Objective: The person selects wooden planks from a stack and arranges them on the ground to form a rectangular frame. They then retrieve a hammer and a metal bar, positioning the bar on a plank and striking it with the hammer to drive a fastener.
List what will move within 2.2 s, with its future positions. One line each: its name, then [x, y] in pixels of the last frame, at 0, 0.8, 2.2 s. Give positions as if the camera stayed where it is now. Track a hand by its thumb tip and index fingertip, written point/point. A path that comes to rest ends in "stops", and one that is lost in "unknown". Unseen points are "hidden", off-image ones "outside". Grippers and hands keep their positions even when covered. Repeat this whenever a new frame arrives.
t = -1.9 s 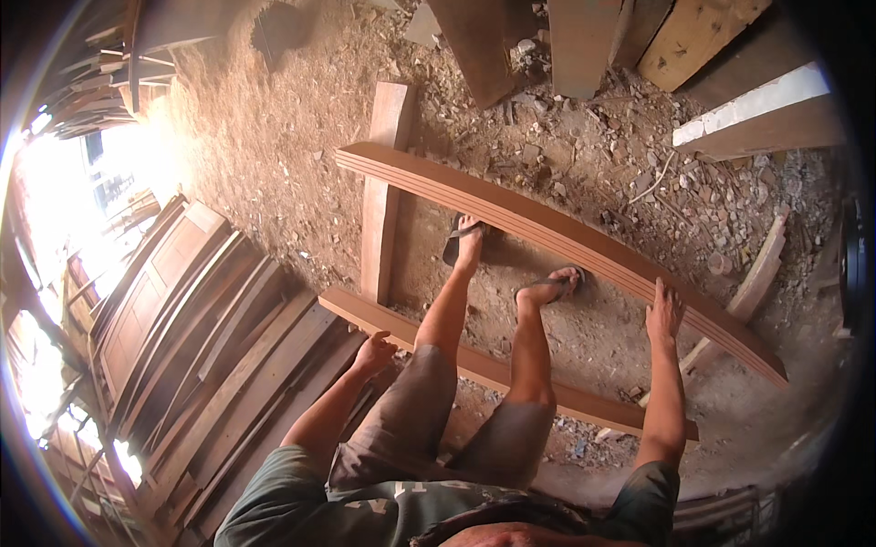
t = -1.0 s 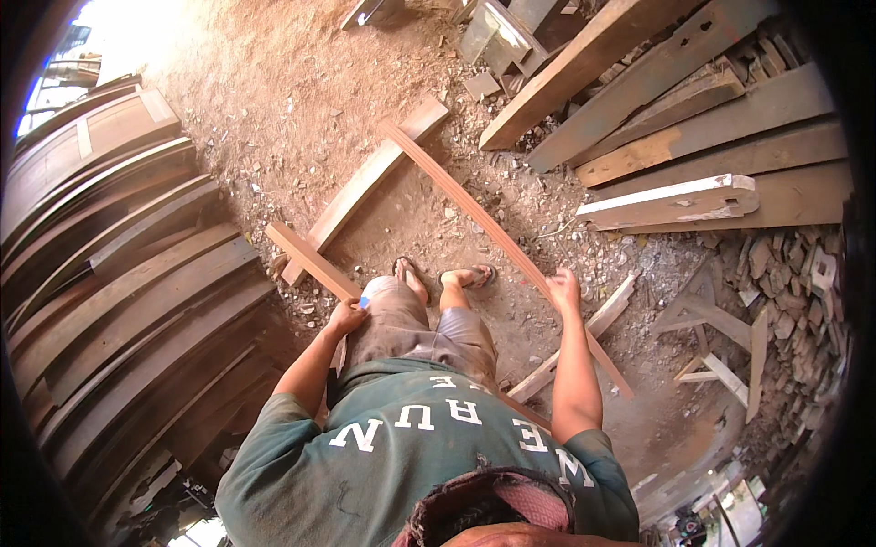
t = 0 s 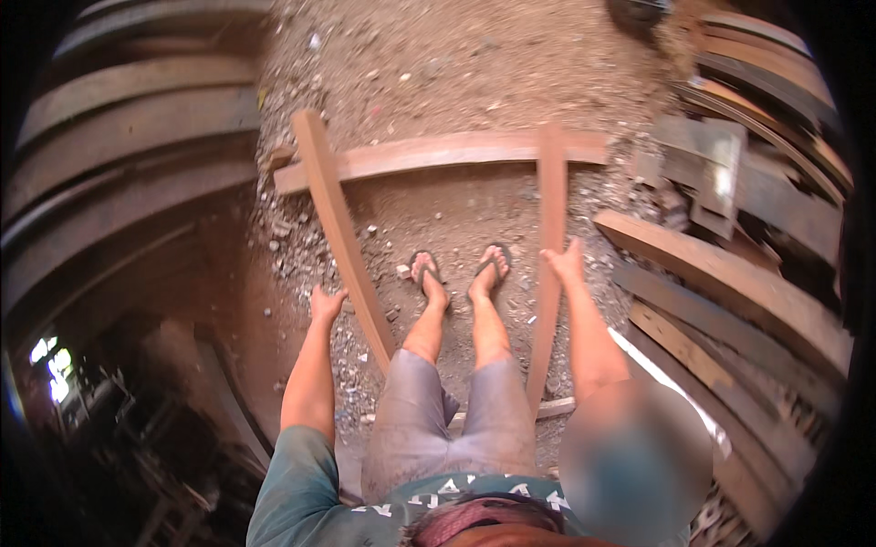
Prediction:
long grooved wooden beam: [550, 253] [548, 243] [549, 234]
long grooved wooden beam: [345, 246] [356, 244] [364, 263]
left hand: [346, 292]/[316, 284] [367, 271]/[348, 268] [387, 301]/[358, 292]
right hand: [543, 252]/[573, 236] [550, 216]/[572, 207] [551, 230]/[578, 220]

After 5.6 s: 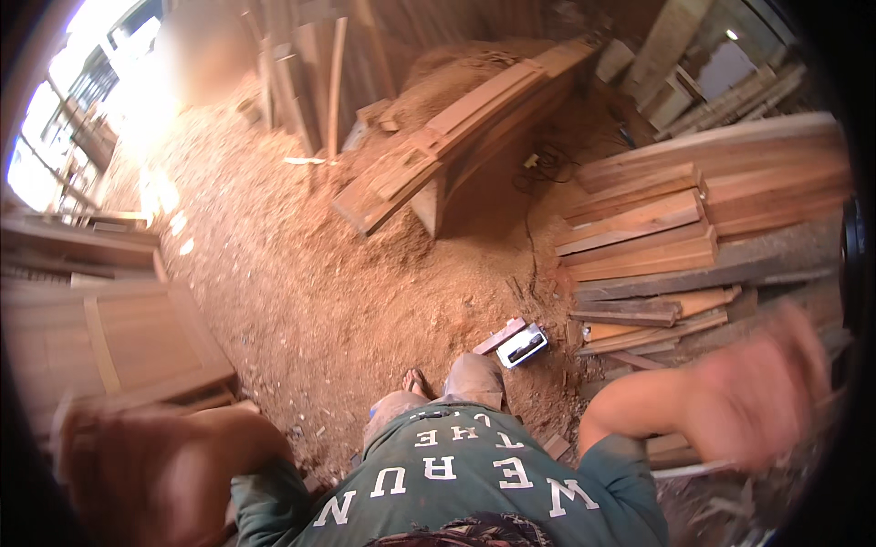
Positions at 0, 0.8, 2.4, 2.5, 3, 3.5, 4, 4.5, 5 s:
short wooden beam with notched ends: [472, 109] [472, 109] [508, 108] [510, 108] [515, 88] [508, 101] [502, 111] [494, 105] [476, 132]

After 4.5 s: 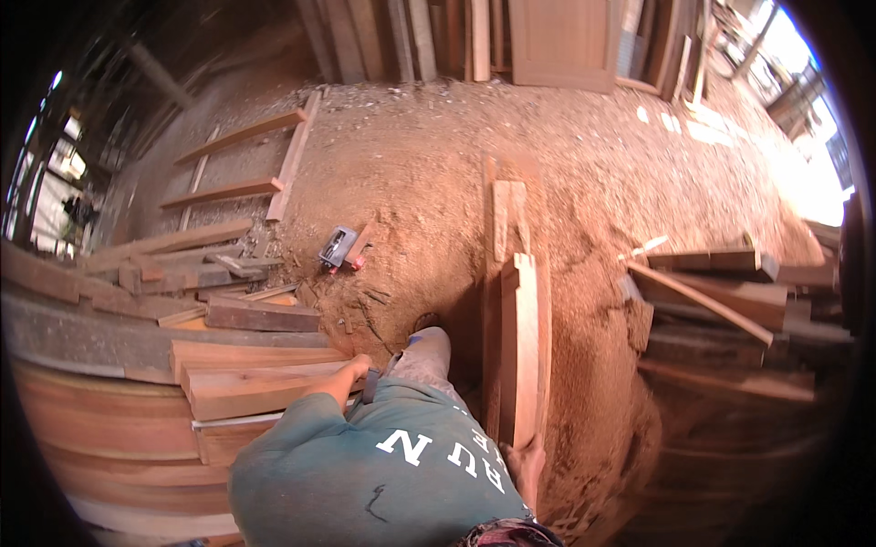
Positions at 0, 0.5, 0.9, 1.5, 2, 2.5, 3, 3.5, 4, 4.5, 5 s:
long grooved wooden beam: [239, 135] [239, 135] [239, 135] [239, 135] [239, 135] [239, 135] [239, 135] [239, 135] [250, 132] [282, 135] [285, 123]
short wooden beam with notched ends: [519, 362] [454, 251] [406, 175] [409, 147] [368, 108] [325, 105] [294, 90] [275, 83] [284, 111] [291, 130] [291, 122]
left hand: [374, 372]/[375, 370] [366, 322]/[365, 325] [301, 256]/[300, 257] [282, 247]/[281, 255] [275, 207]/[278, 212] [225, 176]/[224, 180] [226, 117]/[227, 118] [236, 107]/[239, 107] [261, 122]/[269, 114] [272, 128]/[276, 122] [274, 124]/[281, 116]
right hand: [505, 446]/[530, 439] [495, 386]/[521, 372] [449, 245]/[473, 238] [448, 190]/[461, 190] [396, 138]/[407, 139] [346, 130]/[358, 133] [307, 122]/[320, 121] [279, 119]/[289, 115] [280, 147]/[290, 144] [284, 168]/[293, 163] [286, 160]/[294, 153]

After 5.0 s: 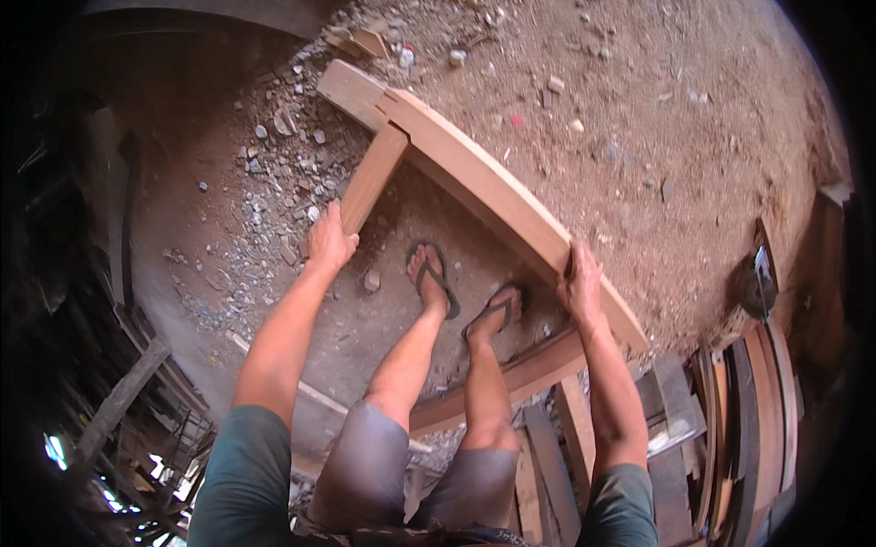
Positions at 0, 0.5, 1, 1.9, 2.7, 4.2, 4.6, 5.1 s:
long grooved wooden beam: [517, 379] [517, 379] [505, 392] [388, 429] stops
long grooved wooden beam: [359, 200] [409, 243] [409, 243] [409, 243] [379, 181] [278, 361] [305, 349] [327, 304]
short wooden beam with notched ends: [517, 208] [568, 250] [561, 260] [562, 255] [518, 212] [509, 225] stops
left hand: [353, 237]/[335, 207] [529, 264]/[572, 225] [530, 238]/[556, 228] [538, 250]/[557, 236] [374, 210]/[358, 184] [339, 445]/[329, 437] [324, 451]/[326, 448] [329, 452]/[335, 448]
right hand: [568, 274]/[573, 242] [558, 268]/[576, 245] [548, 364]/[565, 370] [571, 297]/[608, 258] [542, 245]/[549, 221] [358, 408]/[352, 381] [289, 384]/[268, 369] [284, 363]/[276, 354]

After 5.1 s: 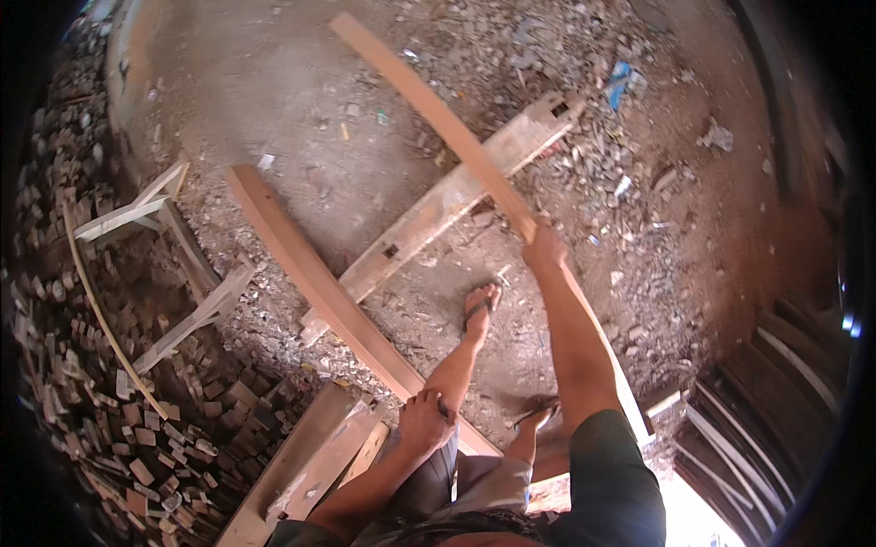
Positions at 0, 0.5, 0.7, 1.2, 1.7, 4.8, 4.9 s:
long grooved wooden beam: [513, 205] [555, 223] stops
left hand: [454, 415]/[442, 399] [462, 407]/[451, 388] [450, 407]/[441, 387] [364, 417]/[360, 401] [481, 415]/[484, 391] outside outside
right hand: [531, 243]/[541, 223] [551, 306]/[581, 284] [566, 381]/[588, 363] [499, 487]/[504, 480] [435, 497]/[434, 492] outside outside

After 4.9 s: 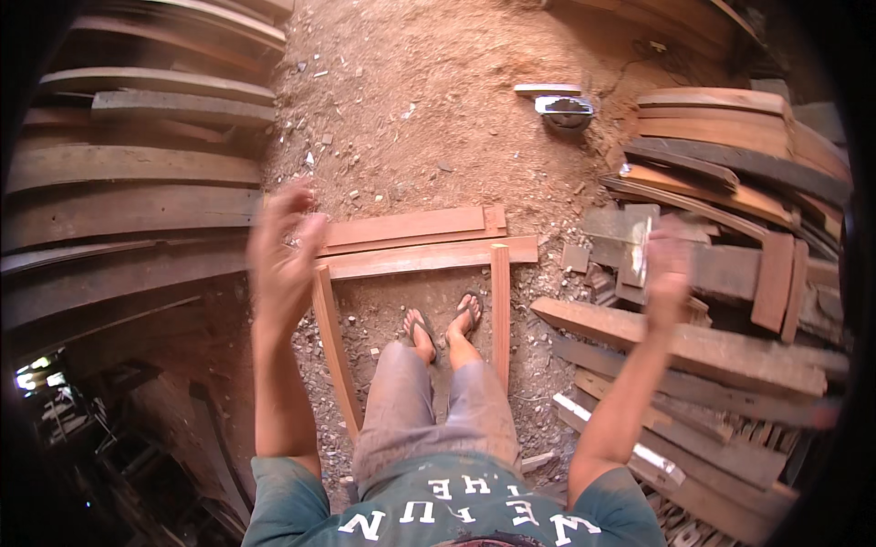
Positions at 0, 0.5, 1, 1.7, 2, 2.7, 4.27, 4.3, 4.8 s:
short wooden beam with notched ends: [407, 227] [406, 228] [405, 235] [406, 258] [415, 255] [429, 250] [424, 251] stops
left hand: [319, 219]/[305, 179] [393, 233]/[390, 211] [395, 236]/[394, 221] [401, 260]/[403, 249] [406, 260]/[409, 250] [392, 257]/[401, 244] [397, 259]/[403, 248] stops
right hand: [658, 256]/[663, 234] [497, 262]/[510, 241] [480, 244]/[479, 221] [475, 246]/[470, 237] [482, 254]/[479, 238] [497, 302]/[511, 298] [497, 240]/[506, 233] stops

